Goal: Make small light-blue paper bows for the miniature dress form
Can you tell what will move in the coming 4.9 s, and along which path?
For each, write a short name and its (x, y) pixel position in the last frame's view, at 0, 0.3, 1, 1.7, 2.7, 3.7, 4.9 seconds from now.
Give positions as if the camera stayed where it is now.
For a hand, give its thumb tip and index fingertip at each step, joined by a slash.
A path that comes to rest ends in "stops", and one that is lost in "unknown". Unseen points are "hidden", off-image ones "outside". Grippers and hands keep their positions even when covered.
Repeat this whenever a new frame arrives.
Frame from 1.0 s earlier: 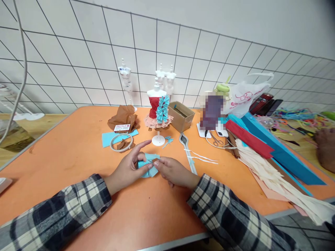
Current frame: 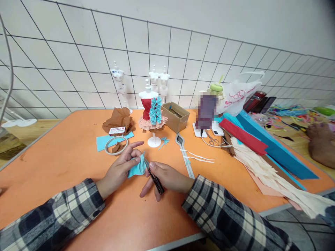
folded light-blue paper strip: (138, 167) (137, 166) (135, 168) (136, 171) (137, 172) (139, 172) (137, 175)
black thread snips: (155, 179) (158, 169) (156, 169) (153, 172) (151, 167) (150, 165) (149, 168)
left hand: (141, 157)/(143, 144) (138, 153)/(141, 145) (142, 159)/(139, 145) (142, 161)/(141, 146) (144, 163)/(145, 163) (147, 164)/(148, 169) (148, 168)/(147, 174)
right hand: (149, 162)/(147, 175) (156, 155)/(152, 169) (154, 158)/(152, 171) (150, 163)/(150, 177) (151, 160)/(149, 174) (151, 160)/(150, 174) (149, 163)/(151, 177)

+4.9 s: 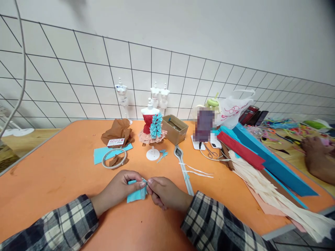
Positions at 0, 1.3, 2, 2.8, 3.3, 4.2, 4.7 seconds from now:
folded light-blue paper strip: (136, 192) (134, 192) (116, 188) (111, 183) (108, 180) stops
small light-blue paper square: hidden (146, 180) (146, 180) (152, 180) (153, 175) (150, 174) (150, 174)
black thread snips: (148, 184) (162, 172) (147, 181) (121, 169) stops
left hand: (148, 184)/(146, 191) (139, 185)/(146, 187) (118, 182)/(117, 185) (119, 191)/(132, 191) (150, 188)/(153, 180) (195, 178)/(192, 180) (191, 174)/(192, 174)
right hand: (148, 178)/(150, 194) (159, 177)/(161, 174) (145, 186)/(147, 174) (155, 168)/(149, 166) (161, 178)/(157, 170) (208, 163)/(208, 164) (209, 171)/(210, 176)

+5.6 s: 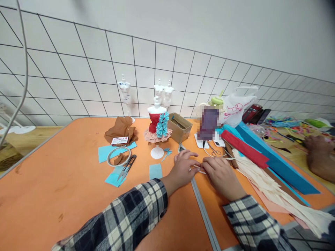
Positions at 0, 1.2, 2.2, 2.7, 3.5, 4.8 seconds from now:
black thread snips: (127, 167) (127, 167) (127, 167) (130, 169) (135, 172) (134, 170)
left hand: (199, 168)/(201, 168) (202, 177)/(203, 177) (159, 188)/(165, 183) unknown
right hand: (204, 168)/(203, 167) (199, 155)/(201, 141) (185, 242)/(177, 210) (145, 175)/(146, 150) (149, 173)/(151, 148) (147, 187)/(136, 173)

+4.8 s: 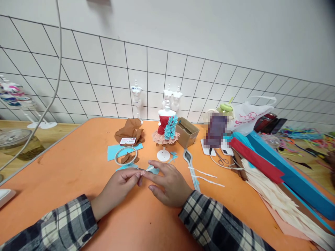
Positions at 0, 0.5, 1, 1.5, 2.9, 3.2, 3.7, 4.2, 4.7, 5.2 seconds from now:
short white tape strip: (139, 172) (143, 178) (142, 180) (148, 181) (143, 157) (149, 159) (159, 179) (194, 136) hidden hidden
left hand: (142, 174)/(139, 186) (141, 171)/(139, 183) (143, 173)/(139, 182) (147, 178)/(144, 190) (155, 191)/(149, 158) (155, 189)/(154, 162) (154, 204)/(162, 181) (156, 193)/(162, 183) (154, 195)/(159, 174) (154, 185)/(149, 159)
right hand: (151, 189)/(142, 174) (155, 177)/(144, 175) (155, 181)/(151, 174) (150, 185)/(148, 181) (161, 189)/(158, 190) (159, 192)/(156, 193) (167, 181)/(156, 173) (199, 137)/(193, 134) (192, 128)/(189, 126) (157, 194)/(149, 185)

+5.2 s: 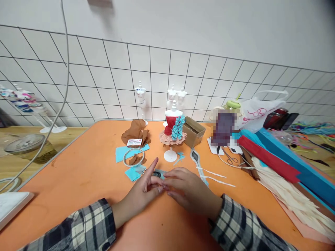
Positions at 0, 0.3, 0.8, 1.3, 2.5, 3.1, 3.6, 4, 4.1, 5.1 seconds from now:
small light-blue paper square: (162, 174) (162, 174) (162, 174) (162, 174) (162, 174) (162, 174) (162, 174) (162, 174) (162, 174) (169, 177)
left hand: (164, 185)/(156, 159) (167, 191)/(160, 161) (166, 192)/(166, 167) (162, 189)/(164, 168) (153, 175)/(156, 172) (154, 180)/(160, 182) (153, 180)/(160, 184) (143, 175)/(146, 176) (143, 174)/(146, 171) (168, 186)/(170, 185)
right hand: (167, 195)/(160, 185) (167, 193)/(166, 192) (175, 187)/(170, 188) (204, 166)/(199, 166) (205, 164)/(203, 165) (203, 169)/(201, 172) (202, 166)/(201, 168) (179, 185)/(176, 179) (161, 190)/(163, 180) (171, 181)/(172, 181)

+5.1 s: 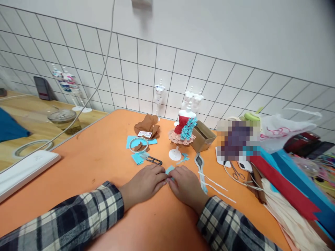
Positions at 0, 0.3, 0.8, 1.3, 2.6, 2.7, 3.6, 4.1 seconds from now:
small light-blue paper square: (170, 171) (171, 169) (162, 164) (161, 167) (175, 168) (173, 169) (171, 166) (170, 167)
left hand: (167, 180)/(169, 180) (165, 179)/(168, 177) (161, 175)/(162, 175) (160, 177)/(158, 176) (169, 173)/(170, 177) (169, 176)/(171, 178) (165, 174)/(166, 178) (168, 175)/(168, 178)

